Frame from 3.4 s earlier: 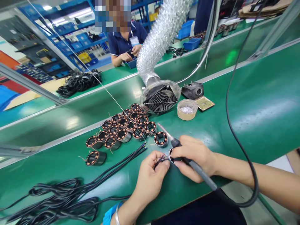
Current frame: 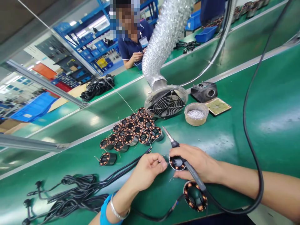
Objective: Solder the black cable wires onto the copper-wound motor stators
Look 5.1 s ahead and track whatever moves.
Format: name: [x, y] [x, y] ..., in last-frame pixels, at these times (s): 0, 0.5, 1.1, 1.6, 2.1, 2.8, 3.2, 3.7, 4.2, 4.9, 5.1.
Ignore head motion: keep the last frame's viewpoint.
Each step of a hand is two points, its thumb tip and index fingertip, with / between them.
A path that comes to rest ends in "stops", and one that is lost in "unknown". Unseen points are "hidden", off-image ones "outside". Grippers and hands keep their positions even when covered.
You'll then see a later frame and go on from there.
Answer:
soldering iron: [185, 162] [189, 164] [190, 162] [192, 161] [187, 163] [178, 159] [174, 170] [173, 169] [180, 164] [181, 156] [195, 162]
copper-wound motor stator: [178, 162] [180, 162] [181, 162] [180, 162] [174, 167] hidden hidden hidden [164, 165] [173, 162] [172, 161]
bundled black cable: [75, 194] [75, 194] [56, 215] [48, 221] outside [41, 213] [48, 209] [49, 208] [54, 204] [70, 196] [71, 195]
thin solder wire: [124, 101] [115, 113] [117, 102] [135, 84] [123, 94] [114, 99] [119, 99] [123, 97] [118, 100] [124, 97] [125, 95]
left hand: [171, 163]/[165, 169] [177, 178]/[173, 182] [142, 160]/[142, 159] [153, 185]/[149, 187] [162, 166]/[164, 173] [161, 160]/[163, 169] [157, 154]/[158, 163] [164, 164]/[164, 170] [162, 159]/[160, 168] [160, 154]/[161, 160] [161, 154]/[161, 160]
right hand: [177, 173]/[171, 157] [177, 169]/[173, 157] [178, 171]/[174, 153] [178, 171]/[173, 153] [174, 164]/[167, 159] [166, 160]/[161, 154] [164, 164]/[157, 164] [162, 160]/[154, 163] [167, 157]/[161, 158] [171, 152]/[163, 149] [181, 156]/[170, 147]

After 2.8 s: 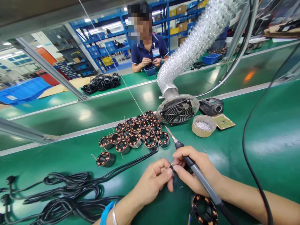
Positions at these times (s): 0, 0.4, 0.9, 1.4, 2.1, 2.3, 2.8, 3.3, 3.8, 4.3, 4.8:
soldering iron: [193, 166] [189, 177] [189, 175] [196, 172] [195, 163] [215, 170] [226, 163] [225, 164] [222, 178] [223, 189] [222, 192]
copper-wound motor stator: hidden hidden hidden [177, 171] [186, 169] stops
bundled black cable: [63, 206] [67, 203] [67, 202] [76, 198] [84, 192] [86, 191] [89, 190] stops
thin solder wire: [132, 97] [136, 98] [140, 97] [136, 98] [141, 96] [142, 95] [145, 97] stops
left hand: [174, 166]/[171, 176] [168, 159]/[165, 169] [173, 171]/[171, 178] [173, 165]/[169, 175] [169, 160]/[168, 166] [170, 159]/[169, 166] stops
right hand: [178, 167]/[175, 159] [176, 170]/[171, 169] [175, 165]/[169, 167] [179, 164]/[176, 163] [183, 158]/[177, 154] [197, 164]/[187, 152] [207, 160]/[203, 156] [206, 160]/[201, 157] [206, 174]/[199, 168] [208, 183]/[198, 172] [206, 185]/[194, 175]

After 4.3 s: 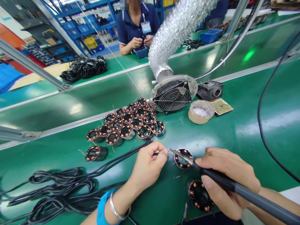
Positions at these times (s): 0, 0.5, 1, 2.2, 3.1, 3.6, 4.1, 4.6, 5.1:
soldering iron: [225, 181] [223, 184] [226, 180] [201, 161] [195, 173] [195, 162] [232, 169] [230, 160] [233, 163]
bundled black cable: [54, 204] [55, 204] [56, 201] [52, 205] [47, 212] [51, 207] [51, 207] [53, 205] [54, 205]
thin solder wire: [132, 82] [131, 82] [132, 82] [129, 81] [112, 92] [108, 91] [110, 92] stops
left hand: [166, 151]/[165, 159] [167, 151]/[165, 159] [166, 150]/[165, 158] [168, 151]/[165, 161] [171, 156]/[163, 167] [167, 154]/[163, 164] [167, 156]/[164, 167] stops
right hand: [207, 174]/[197, 165] [204, 176]/[192, 168] [208, 174]/[197, 164] [182, 153]/[175, 154] [178, 161]/[171, 163] [180, 155]/[174, 152] [205, 165]/[193, 153] [208, 158]/[201, 156] [208, 162]/[200, 159]

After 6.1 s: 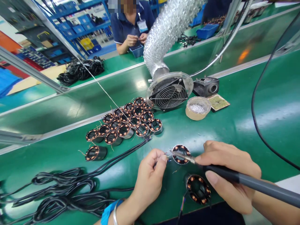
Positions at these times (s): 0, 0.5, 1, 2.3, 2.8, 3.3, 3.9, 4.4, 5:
soldering iron: [231, 175] [225, 161] [193, 172] [194, 160] [222, 168] [229, 170] [230, 176] [238, 185] [228, 135]
right hand: [211, 173]/[197, 166] [204, 155]/[205, 140] [178, 163]/[169, 165] [181, 155]/[174, 154] [202, 162]/[188, 149] [208, 166]/[199, 163] [207, 173]/[197, 169] [216, 179]/[202, 173] [215, 128]/[213, 117]

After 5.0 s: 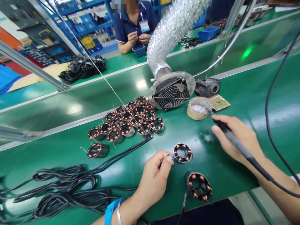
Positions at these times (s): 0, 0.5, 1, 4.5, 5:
soldering iron: [230, 134] [192, 159] [193, 158] [124, 100] [126, 79]
copper-wound motor stator: [199, 186] [199, 186] [199, 186] [104, 119] [125, 91]
copper-wound motor stator: [182, 153] [183, 156] [186, 156] [102, 108] [126, 87]
bundled black cable: [68, 202] [68, 202] [68, 202] outside [83, 92]
bundled black cable: [59, 198] [66, 195] [77, 182] outside [83, 92]
left hand: [170, 156]/[169, 167] [170, 155]/[169, 165] [176, 157]/[173, 161] outside [76, 102]/[71, 97]
right hand: [216, 128]/[214, 117] [182, 156]/[174, 154] [183, 153]/[175, 154] [122, 105]/[108, 103] [122, 85]/[124, 81]

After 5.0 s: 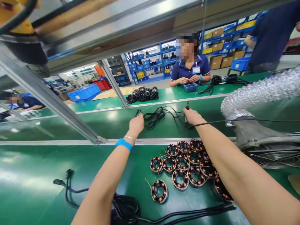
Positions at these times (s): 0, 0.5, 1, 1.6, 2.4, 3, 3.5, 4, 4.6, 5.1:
soldering iron: [188, 111] [200, 128] [243, 166] outside outside outside outside outside outside outside
copper-wound motor stator: [188, 123] [191, 125] [218, 138] stops
copper-wound motor stator: [191, 120] [195, 120] [225, 134] stops
bundled black cable: [154, 117] [154, 125] stops
bundled black cable: [154, 117] [154, 125] stops
copper-wound motor stator: [159, 191] [161, 191] [154, 190] outside outside outside outside outside outside outside
copper-wound motor stator: [157, 165] [158, 165] [148, 173] [275, 220] [278, 222] stops
bundled black cable: [124, 211] [124, 211] [124, 211] [124, 211] [124, 211] [124, 211] [124, 211] [124, 211] outside outside
left hand: [143, 122]/[140, 117] [155, 182]/[155, 164] [151, 184]/[147, 186] outside/[268, 223] outside outside outside outside outside outside
right hand: [182, 116]/[184, 112] [201, 130]/[195, 126] unknown

